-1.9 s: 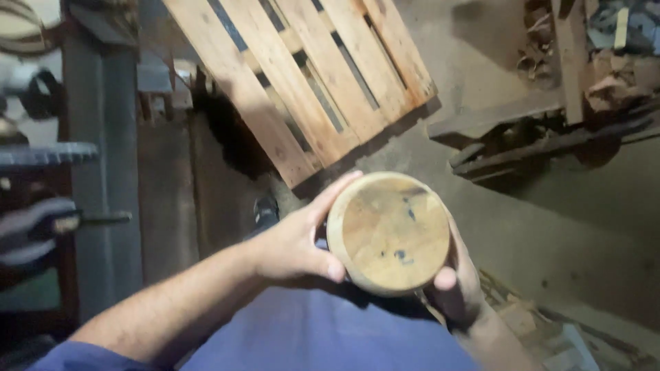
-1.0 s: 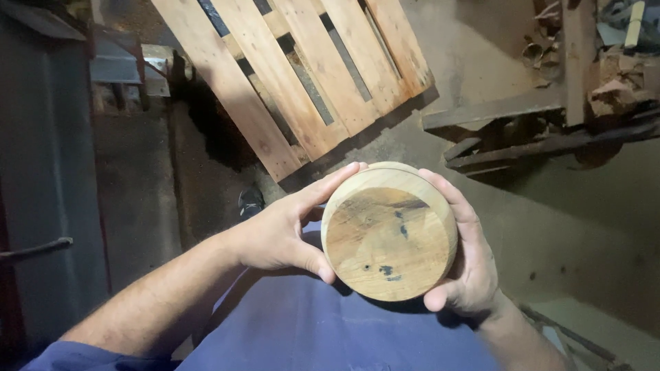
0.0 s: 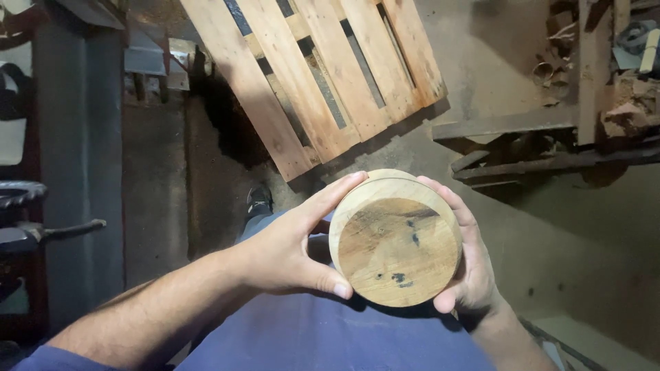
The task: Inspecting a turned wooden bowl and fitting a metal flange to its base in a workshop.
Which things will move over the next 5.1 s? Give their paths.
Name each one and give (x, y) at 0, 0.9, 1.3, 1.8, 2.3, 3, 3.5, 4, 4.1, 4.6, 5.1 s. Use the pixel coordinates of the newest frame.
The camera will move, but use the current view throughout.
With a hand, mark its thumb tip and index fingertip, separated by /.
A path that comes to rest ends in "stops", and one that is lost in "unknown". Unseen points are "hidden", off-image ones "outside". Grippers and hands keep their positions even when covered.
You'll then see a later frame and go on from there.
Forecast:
turned wooden bowl: (396, 239) (387, 252) (393, 252) (395, 246) (387, 243) (380, 246) (372, 258) (362, 263) (362, 261) (346, 244) (344, 234)
left hand: (344, 294)/(360, 176) (337, 308)/(352, 186) (348, 309)/(354, 185) (353, 298)/(354, 181) (354, 285)/(356, 179) (348, 228)/(353, 190) (355, 287)/(346, 195) (339, 331)/(344, 207) (338, 331)/(340, 209) (313, 272)/(328, 178) (297, 241)/(350, 194)
right hand: (445, 306)/(424, 181) (440, 320)/(429, 197) (442, 319)/(429, 199) (447, 313)/(431, 191) (436, 310)/(426, 187) (423, 317)/(415, 193) (419, 339)/(415, 206) (396, 353)/(418, 245) (394, 350)/(416, 247) (373, 313)/(389, 209) (377, 286)/(394, 197)

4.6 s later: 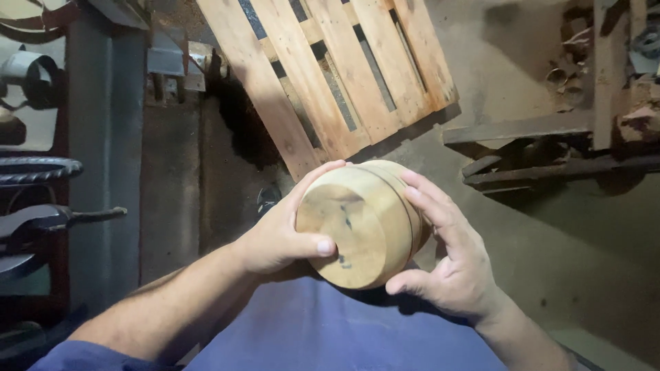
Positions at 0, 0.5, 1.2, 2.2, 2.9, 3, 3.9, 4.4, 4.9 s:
turned wooden bowl: (363, 224) (362, 214) (372, 207) (366, 194) (379, 200) (379, 200) (361, 206) (333, 225) (318, 256)
left hand: (331, 248)/(344, 164) (317, 214)/(367, 178) (311, 216)/(337, 170) (340, 247)/(321, 152) (355, 261)/(352, 179) (355, 259)/(355, 179) (338, 242)/(298, 160) (291, 260)/(291, 195) (298, 307)/(282, 192)
right hand: (389, 290)/(407, 189) (393, 264)/(411, 181) (429, 212)/(417, 152) (431, 190)/(388, 169) (445, 185)/(382, 162) (444, 185)/(380, 162) (426, 167)/(360, 159) (382, 171)/(332, 178) (316, 181)/(280, 193)

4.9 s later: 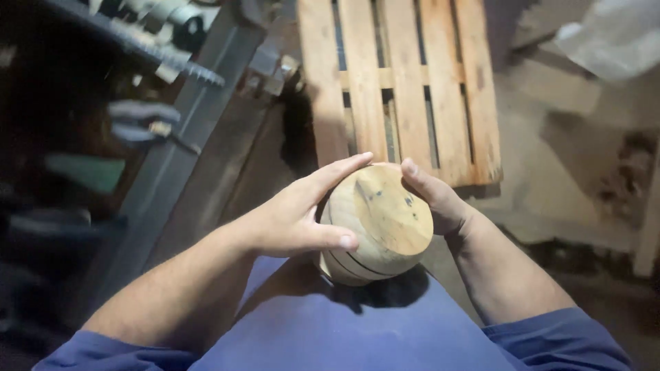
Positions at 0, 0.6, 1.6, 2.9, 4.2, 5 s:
turned wooden bowl: (375, 223) (366, 302) outside outside outside outside
round metal flange: hidden hidden (11, 322) (11, 322) (22, 342) (167, 320)
left hand: (356, 246)/(368, 156) (374, 347)/(300, 257) outside outside outside (107, 333)/(137, 352)
right hand: (394, 161)/(354, 166) (430, 332)/(353, 212) outside outside/(166, 342) outside/(175, 350) outside/(226, 324)

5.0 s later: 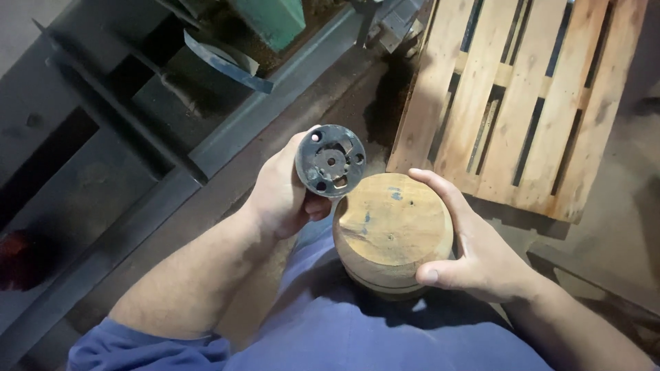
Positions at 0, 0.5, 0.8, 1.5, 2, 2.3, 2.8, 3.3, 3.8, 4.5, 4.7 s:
turned wooden bowl: (393, 234) (386, 232) (376, 232) (366, 233) (361, 243) (358, 252) (344, 263) (340, 256) (333, 247) (333, 251) (337, 252)
round metal flange: (331, 161) (330, 166) (323, 170) (348, 210) (353, 223) (353, 216) (351, 228) (337, 228) (330, 224) (334, 221) (344, 227)
left hand: (314, 131)/(334, 159) (318, 146)/(321, 167) (310, 145)/(310, 174) (354, 209)/(333, 196) (322, 198)/(346, 194) (317, 200)/(344, 190) (321, 257)/(333, 201) (327, 263)/(317, 207) (298, 253)/(318, 193) (310, 254)/(325, 196) (328, 264)/(330, 204)
right hand: (420, 276)/(412, 173) (412, 272)/(405, 170) (402, 271)/(395, 170) (381, 268)/(376, 171) (388, 280)/(376, 177) (387, 296)/(374, 188) (378, 310)/(358, 196) (369, 297)/(354, 188) (363, 281)/(346, 180) (365, 286)/(343, 186) (369, 286)/(348, 185)

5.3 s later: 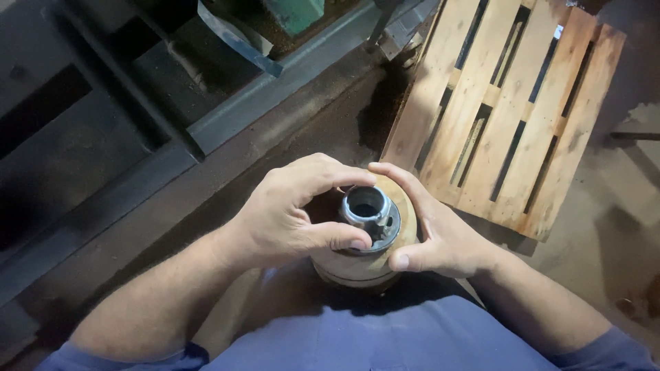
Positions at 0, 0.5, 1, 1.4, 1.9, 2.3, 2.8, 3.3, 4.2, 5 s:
turned wooden bowl: (366, 233) (359, 235) (349, 230) (345, 225) (344, 220) (351, 216) (357, 218) (354, 221) (354, 223) (356, 213)
round metal flange: (369, 217) (348, 192) (305, 161) (304, 162) (304, 156) (312, 153) (319, 154) (318, 154) (319, 156) (326, 158)
left hand: (366, 243)/(372, 185) (342, 201)/(347, 156) (272, 143)/(306, 137) (274, 147)/(303, 148) (275, 144)/(298, 153) (283, 140)/(307, 148) (289, 139)/(318, 143) (287, 141)/(316, 148) (290, 143)/(316, 149) (308, 151)/(326, 133)
right hand: (394, 263)/(369, 168) (391, 272)/(367, 170) (381, 260)/(359, 167) (375, 244)/(354, 165) (370, 230)/(353, 162) (379, 230)/(362, 159) (386, 239)/(370, 159) (382, 234)/(366, 162) (382, 231)/(364, 166) (393, 244)/(369, 159)

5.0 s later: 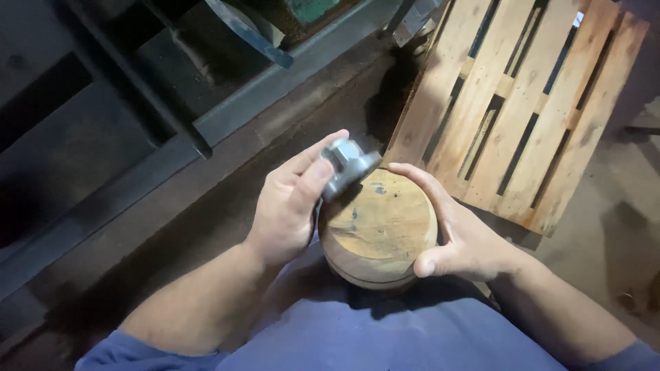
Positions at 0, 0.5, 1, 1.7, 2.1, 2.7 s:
turned wooden bowl: (378, 228) (381, 229) (379, 231) (375, 240) (373, 249) (376, 258)
round metal flange: (348, 168) (379, 219) (376, 214) (358, 192) (361, 223) (377, 238)
left hand: (330, 163)/(347, 139) (374, 238)/(375, 180) (371, 232)/(373, 175) (340, 199)/(348, 153) (346, 234)/(353, 183) (369, 256)/(375, 204)
right hand: (422, 268)/(391, 168) (416, 274)/(387, 166) (415, 270)/(387, 169) (413, 280)/(385, 175) (408, 287)/(379, 182) (410, 295)/(381, 187)

